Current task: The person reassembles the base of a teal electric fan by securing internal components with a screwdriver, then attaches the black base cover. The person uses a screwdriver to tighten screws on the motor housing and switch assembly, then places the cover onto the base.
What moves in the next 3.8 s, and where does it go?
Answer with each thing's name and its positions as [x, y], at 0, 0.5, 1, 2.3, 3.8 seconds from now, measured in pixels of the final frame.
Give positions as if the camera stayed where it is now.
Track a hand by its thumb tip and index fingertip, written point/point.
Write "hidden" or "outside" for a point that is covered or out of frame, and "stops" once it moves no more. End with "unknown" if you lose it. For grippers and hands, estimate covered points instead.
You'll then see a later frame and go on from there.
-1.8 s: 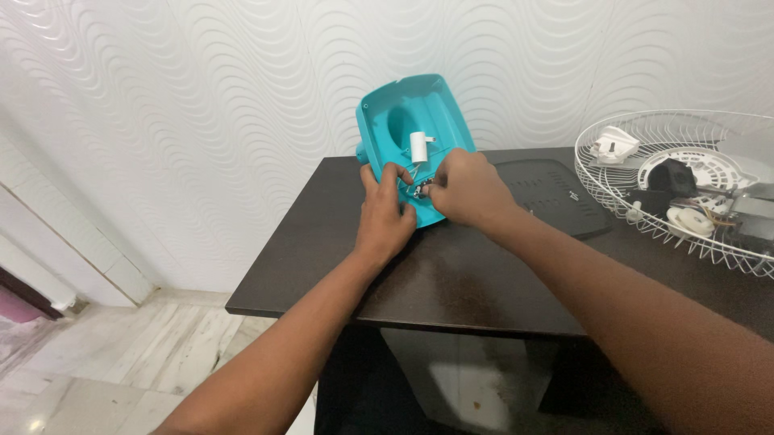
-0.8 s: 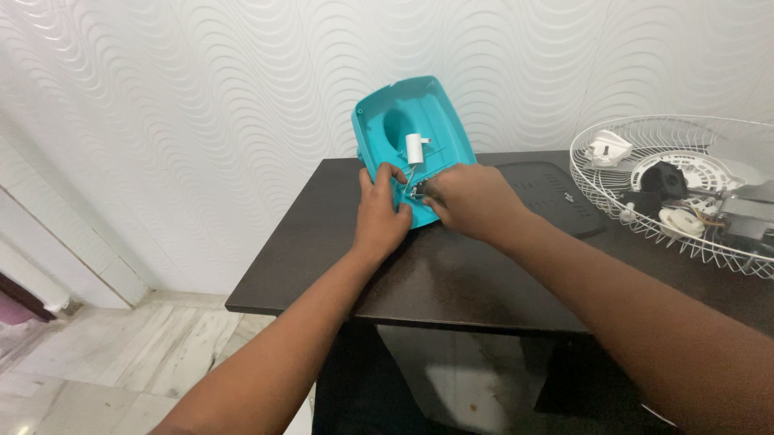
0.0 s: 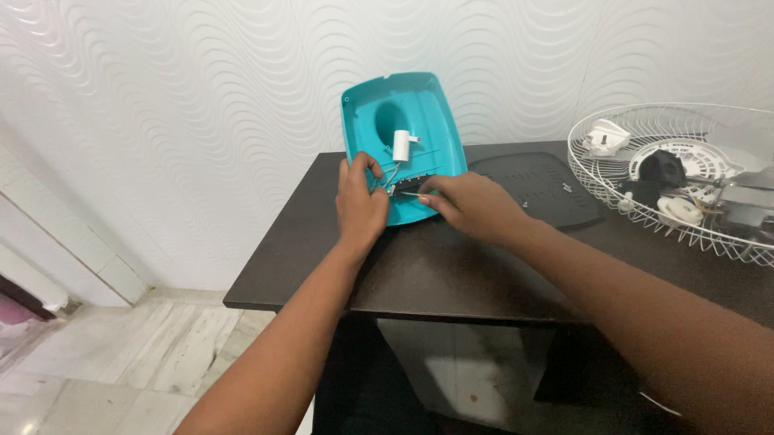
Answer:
yellow-handled screwdriver: [428, 196] [541, 180] [534, 176] [525, 190] [530, 177]
left hand: [374, 194]/[375, 174] [371, 185]/[365, 153] [428, 198]/[429, 164] [437, 190]/[434, 173] [426, 195]/[438, 183]
right hand: [425, 199]/[428, 193] [539, 192]/[543, 182] [539, 195]/[537, 188] [516, 211]/[526, 201] [517, 196]/[523, 191]

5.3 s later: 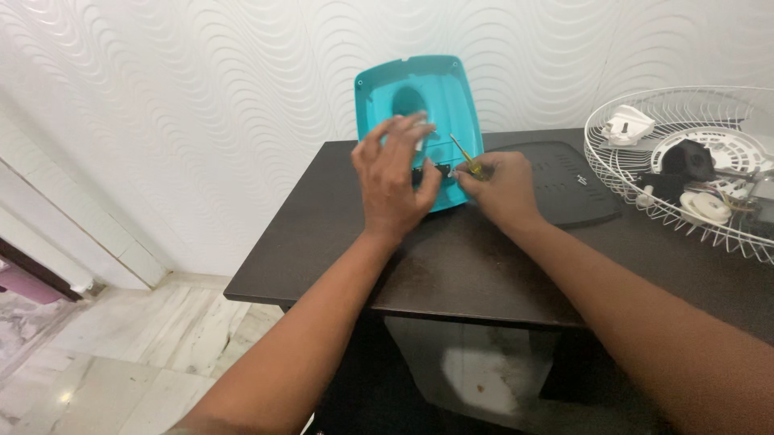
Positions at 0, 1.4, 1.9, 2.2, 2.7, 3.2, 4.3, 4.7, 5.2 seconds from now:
left hand: [427, 164]/[423, 127] [394, 159]/[369, 127] [395, 160]/[370, 126] [394, 160]/[371, 127] [395, 160]/[370, 125] [394, 159]/[370, 126] [394, 159]/[370, 126] [393, 158]/[369, 126] [389, 156]/[356, 126]
right hand: [458, 174]/[460, 169] [461, 176]/[469, 170] [463, 178]/[469, 170] [462, 177]/[471, 172] [462, 177]/[471, 173] [461, 178]/[468, 172] [460, 175]/[468, 169] [458, 175]/[471, 175] [474, 167]/[479, 157]

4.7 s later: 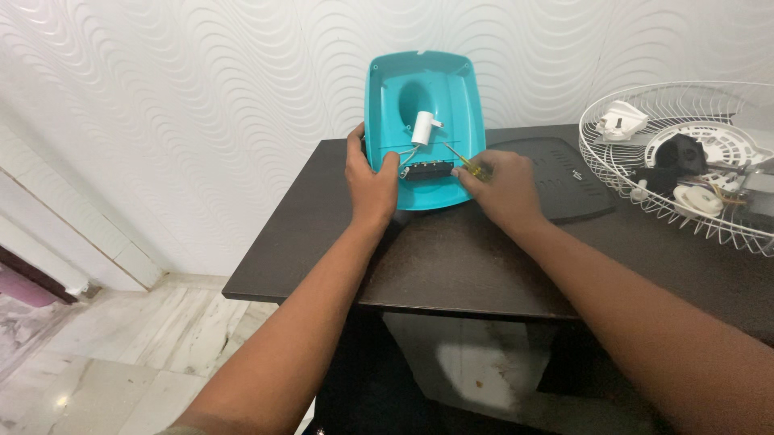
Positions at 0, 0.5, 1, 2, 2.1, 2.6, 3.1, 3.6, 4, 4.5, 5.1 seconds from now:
left hand: [391, 155]/[367, 123] [386, 153]/[354, 123] [395, 153]/[356, 124] [393, 146]/[359, 125] [392, 145]/[358, 125] [390, 145]/[356, 127] [386, 146]/[354, 129] [387, 146]/[354, 128] [386, 147]/[358, 133] [382, 136]/[385, 149] [381, 139]/[386, 153]
right hand: [456, 172]/[469, 172] [472, 164]/[477, 153] [471, 170]/[477, 162] [471, 173]/[476, 157] [466, 166]/[482, 159] [469, 163]/[488, 160] [466, 169]/[489, 160] [463, 167]/[474, 143] [462, 162]/[479, 147] [459, 169]/[479, 165] [469, 169]/[469, 160]

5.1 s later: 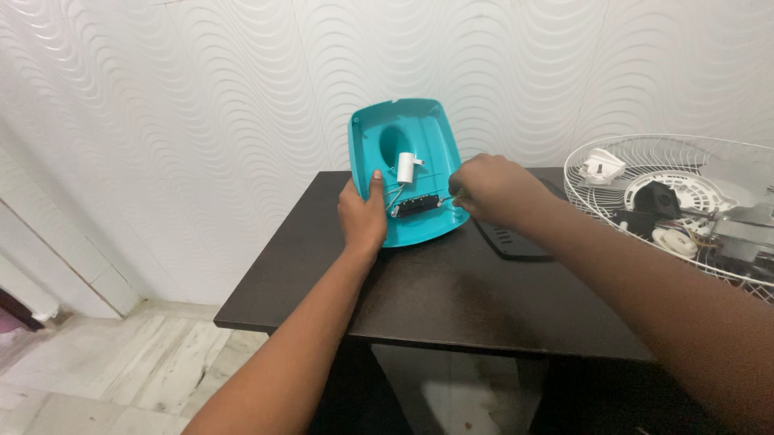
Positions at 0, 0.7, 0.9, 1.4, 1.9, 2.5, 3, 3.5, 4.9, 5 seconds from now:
yellow-handled screwdriver: [457, 196] [457, 198] [455, 198] [450, 202] [441, 209] [437, 213] [434, 211] [442, 216] [474, 199] [473, 198]
left hand: [377, 172]/[380, 185] [371, 175]/[377, 196] [370, 174]/[375, 194] [383, 182]/[381, 173] [389, 189]/[382, 176] [385, 187]/[382, 184] [377, 183]/[380, 188] [377, 181]/[379, 180] [378, 184]/[388, 193] [382, 186]/[392, 197]
right hand: [459, 204]/[459, 196] [455, 204]/[459, 202] [455, 202]/[458, 199] [435, 209]/[435, 197] [434, 219]/[431, 205] [428, 221]/[427, 208] [422, 216]/[422, 211] [428, 220]/[434, 215] [468, 206]/[468, 194] [465, 205]/[466, 193]

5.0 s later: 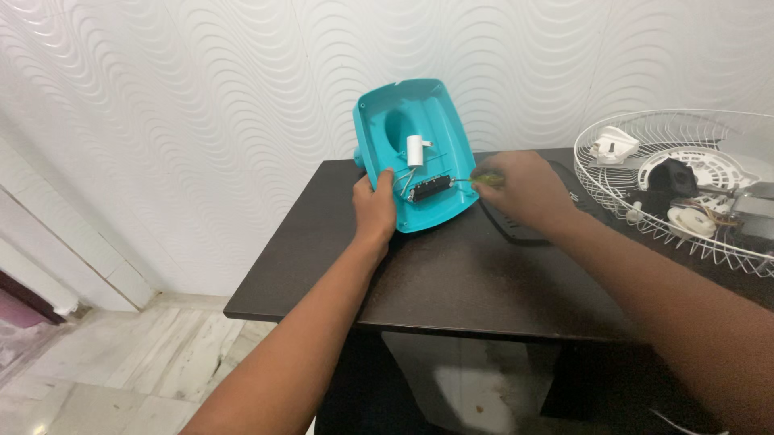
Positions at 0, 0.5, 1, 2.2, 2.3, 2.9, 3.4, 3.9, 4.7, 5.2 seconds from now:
teal fan base: [415, 153] [416, 155] [426, 156] [419, 158] [420, 157] [420, 160] [420, 160] [409, 155] [389, 153] [352, 155]
yellow-handled screwdriver: [483, 179] [477, 181] [495, 166] [467, 143] [467, 143] [461, 153] [461, 151] [521, 206] [495, 242] [483, 237]
black base cover: [539, 213] [539, 213] [539, 213] [539, 213] [539, 213] [539, 213] [539, 213] [539, 213] [543, 203] [524, 205]
left hand: [389, 170]/[400, 182] [395, 182]/[398, 188] [395, 170]/[402, 183] [403, 170]/[387, 156] [403, 169]/[388, 156] [409, 172]/[401, 168] [410, 170]/[400, 167] [376, 149]/[354, 145] [362, 176]/[363, 144] [330, 185]/[320, 158]
right hand: [474, 187]/[475, 175] [470, 187]/[474, 180] [484, 177]/[487, 168] [461, 152]/[457, 143] [462, 155]/[459, 145] [454, 158]/[452, 151] [450, 157]/[454, 149] [510, 229]/[528, 209] [497, 252]/[493, 240] [482, 249]/[473, 239]

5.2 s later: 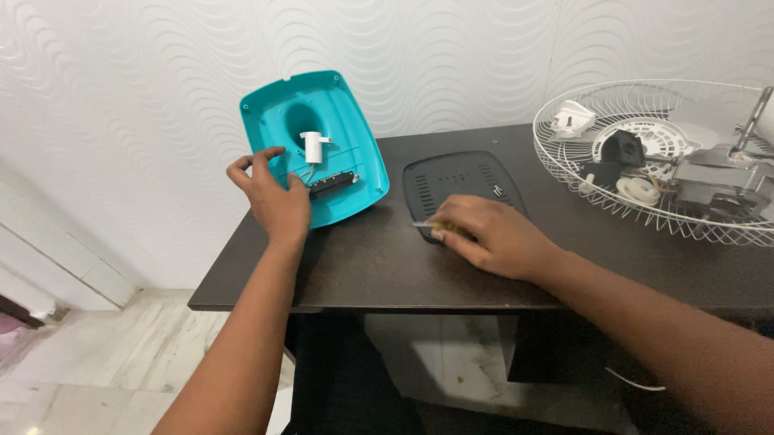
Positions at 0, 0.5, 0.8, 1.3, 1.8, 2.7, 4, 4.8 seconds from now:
yellow-handled screwdriver: [441, 225] [520, 173] [523, 180] [512, 181] [510, 169] [524, 164] [523, 172] [520, 167]
small silver screw: [496, 191] [496, 191] [496, 191] [490, 197] [479, 196] [495, 172] hidden hidden
small silver screw: hidden hidden hidden hidden hidden [487, 195] [487, 195] [493, 170]
left hand: [292, 180]/[280, 154] [423, 183]/[430, 169] [480, 201]/[489, 178] [486, 202]/[488, 189] [474, 197]/[477, 186] [491, 174]/[491, 170] [475, 202]/[475, 192] [488, 175]/[486, 146]
right hand: [440, 238]/[433, 228] [517, 191]/[526, 180] [514, 195]/[522, 182] [508, 190]/[513, 181] [503, 175]/[506, 171] [498, 176]/[499, 168] [523, 185]/[521, 179] [498, 175]/[505, 173]

